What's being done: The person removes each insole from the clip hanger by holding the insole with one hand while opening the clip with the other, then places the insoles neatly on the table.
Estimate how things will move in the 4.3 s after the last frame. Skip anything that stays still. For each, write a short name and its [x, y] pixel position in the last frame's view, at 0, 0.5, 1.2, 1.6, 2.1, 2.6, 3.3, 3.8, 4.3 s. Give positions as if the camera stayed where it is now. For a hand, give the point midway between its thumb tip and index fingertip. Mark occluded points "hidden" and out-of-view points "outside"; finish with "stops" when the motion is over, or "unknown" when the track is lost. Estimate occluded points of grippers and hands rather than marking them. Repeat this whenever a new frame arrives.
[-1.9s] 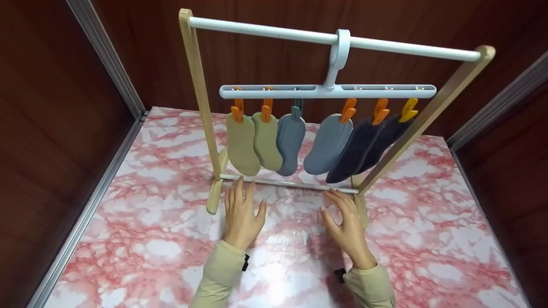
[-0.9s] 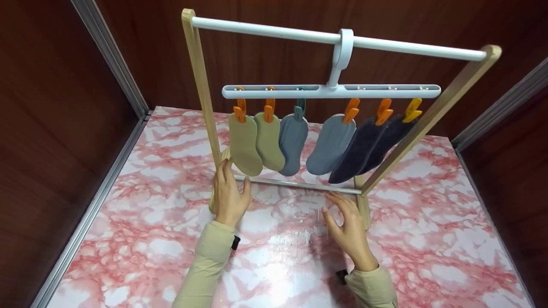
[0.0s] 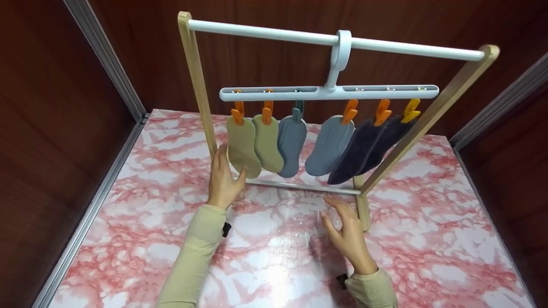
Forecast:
beige insole: [242, 148] [243, 148] [244, 153] [243, 154] [241, 154] [242, 156] [243, 158] stops
left hand: [240, 153] [242, 151] [240, 158] [237, 159] [234, 160] [235, 161] [235, 162] [236, 163] [236, 167]
right hand: [328, 204] [327, 204] [322, 203] [308, 196] [292, 169] [285, 158] [263, 144] [251, 132] [248, 121]

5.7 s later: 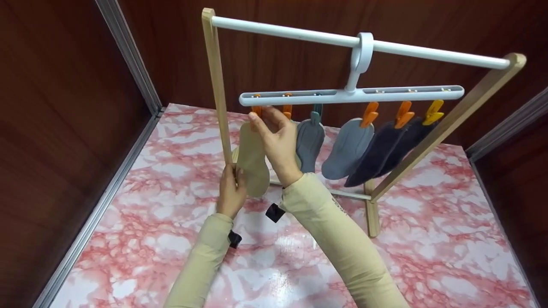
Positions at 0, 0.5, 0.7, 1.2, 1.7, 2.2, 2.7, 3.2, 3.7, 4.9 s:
beige insole: [252, 159] [252, 165] [250, 169] [243, 177] [240, 187] [239, 200] [241, 211] [245, 223] [248, 229] [250, 231]
left hand: [246, 167] [245, 173] [243, 176] [236, 185] [233, 196] [233, 205] [234, 212] [239, 221] [242, 225] [246, 227]
right hand: [258, 108] [258, 106] [258, 106] [256, 107] [257, 106] [256, 106] [254, 111] [254, 114] [258, 117] [281, 126]

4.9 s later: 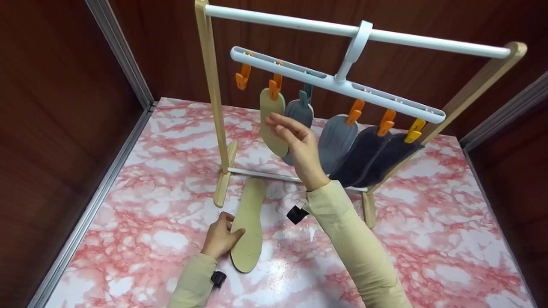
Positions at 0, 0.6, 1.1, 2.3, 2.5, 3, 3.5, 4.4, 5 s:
beige insole: [271, 122] [271, 122] [271, 122] [271, 122] [271, 122] [271, 122] [271, 122] [271, 122] [302, 96]
left hand: [243, 222] [242, 219] [248, 203] [258, 172] [260, 167] [263, 154] [271, 135] [278, 118] [280, 118]
right hand: [278, 119] [286, 119] [289, 120] [299, 133] [302, 137] [306, 144] stops

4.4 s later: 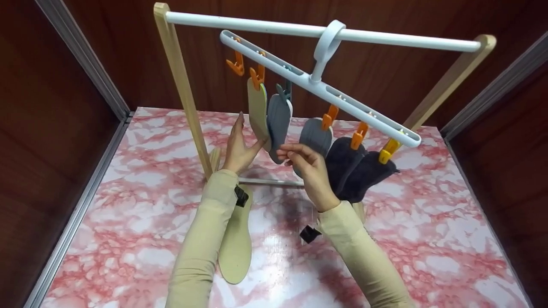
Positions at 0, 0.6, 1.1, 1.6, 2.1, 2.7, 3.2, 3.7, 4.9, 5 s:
beige insole: [259, 115] [262, 120] [257, 114] [262, 122] [261, 127] [256, 137] [254, 144] [248, 147] [246, 151] [246, 153]
left hand: [258, 123] [260, 123] [258, 119] [260, 119] [258, 126] [253, 138] [250, 143] [246, 145] stops
right hand: [289, 148] [290, 148] [291, 148] [290, 149] [289, 149] [287, 147] [275, 126] [265, 112] [259, 99] [259, 100]

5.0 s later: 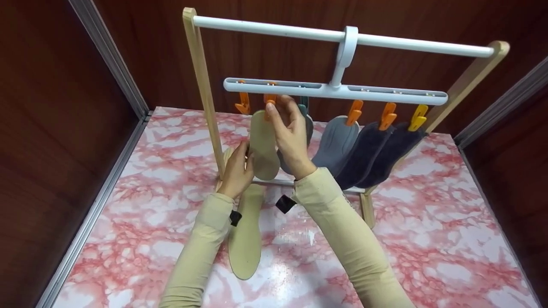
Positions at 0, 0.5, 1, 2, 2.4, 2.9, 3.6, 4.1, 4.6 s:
beige insole: [264, 145] [263, 155] [259, 165] [250, 169] [247, 171] [245, 175] [243, 195] [244, 210] [246, 221]
white clip hanger with colored clips: [335, 91] [334, 92] [331, 90] [327, 89] stops
left hand: [259, 147] [259, 158] [256, 166] [248, 173] [245, 175] [242, 179] [241, 191] [242, 199] [244, 209]
right hand: [275, 99] [275, 97] [273, 97] [272, 96] [272, 96] [265, 103] [262, 114] [261, 119] [260, 133]

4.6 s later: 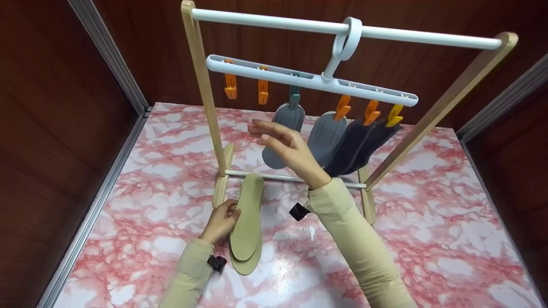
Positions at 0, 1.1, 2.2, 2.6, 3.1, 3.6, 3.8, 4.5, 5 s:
beige insole: [247, 217] [253, 224] [266, 227] stops
gray-blue insole: [285, 128] [285, 128] [285, 128] [285, 128] [285, 128] [285, 128] [285, 128] [293, 136] [294, 140]
left hand: [245, 205] [247, 209] [246, 209] [246, 206] [254, 187] [265, 168] [269, 158] [280, 152] [278, 156]
right hand: [261, 129] [281, 143] [299, 143] [301, 141] [304, 137] [307, 137] [308, 136] [310, 135] [312, 124]

